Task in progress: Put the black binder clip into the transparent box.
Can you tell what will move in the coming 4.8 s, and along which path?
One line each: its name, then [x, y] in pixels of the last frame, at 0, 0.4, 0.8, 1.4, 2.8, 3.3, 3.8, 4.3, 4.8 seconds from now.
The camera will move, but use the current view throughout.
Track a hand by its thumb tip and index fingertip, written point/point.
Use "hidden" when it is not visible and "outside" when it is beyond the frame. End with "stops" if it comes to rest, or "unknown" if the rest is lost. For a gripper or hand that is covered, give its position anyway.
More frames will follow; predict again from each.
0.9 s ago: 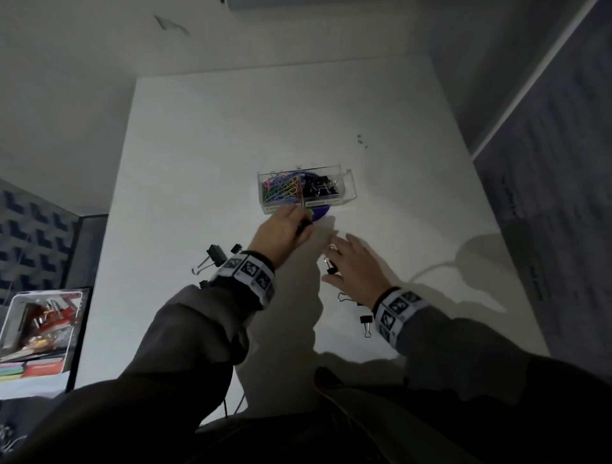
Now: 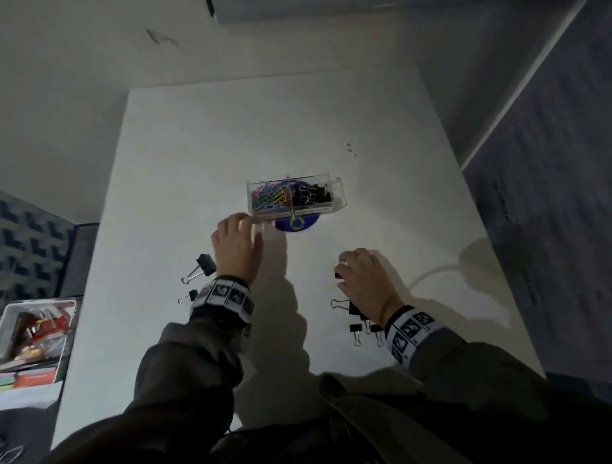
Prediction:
large black binder clip: [206, 264] [208, 272] [210, 279] [159, 327] [296, 221] [322, 191] [317, 187] [317, 187] hidden
small black binder clip: [228, 262] [230, 264] [296, 308] [296, 308] [296, 308] [296, 308] [296, 308] [292, 246] hidden
small black binder clip: [192, 296] [192, 296] [192, 296] [185, 337] hidden hidden hidden hidden hidden
small black binder clip: [338, 274] [340, 273] [327, 253] hidden hidden hidden hidden hidden hidden
large black binder clip: [355, 308] [355, 308] [355, 308] [355, 308] [355, 308] [355, 308] [355, 308] [353, 291] [324, 188]
small black binder clip: hidden hidden hidden hidden [366, 288] [370, 285] [371, 261] hidden hidden
left hand: [260, 233]/[258, 223] [220, 281]/[223, 266] [224, 269]/[227, 274] [177, 314]/[173, 310] [299, 227]/[301, 222] [315, 203]/[324, 179] [317, 299]/[303, 282] [300, 257]/[300, 249] [283, 190]/[294, 184]
right hand: [345, 296]/[343, 282] [365, 303]/[346, 291] [336, 255]/[331, 254] [277, 210]/[274, 212] [365, 274]/[363, 270] [372, 289]/[366, 281] [367, 259]/[364, 267] [343, 297]/[356, 286] [318, 194]/[332, 186]

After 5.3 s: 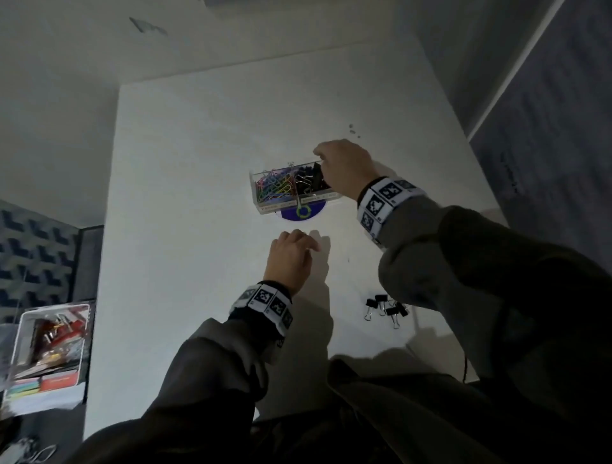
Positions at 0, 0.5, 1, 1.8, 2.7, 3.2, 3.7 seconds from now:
small black binder clip: [371, 304] [379, 300] [378, 297] [360, 294] hidden hidden hidden
small black binder clip: [382, 298] [403, 294] [410, 280] hidden hidden hidden hidden
small black binder clip: [392, 312] [391, 309] [386, 296] [386, 296] [296, 233] hidden hidden
small black binder clip: [403, 310] [404, 310] hidden hidden hidden [332, 153] [328, 161]
left hand: [303, 254]/[316, 251] [386, 314]/[382, 294] [353, 277]/[364, 260] [370, 303]/[374, 274] [305, 239]/[306, 238] [306, 177]/[317, 162] [328, 186]/[320, 158]
right hand: [327, 160]/[317, 153] [393, 317]/[401, 282] [408, 286]/[410, 281] [397, 276]/[402, 286] [302, 164]/[307, 158] [334, 160]/[324, 150] [335, 161]/[325, 153]

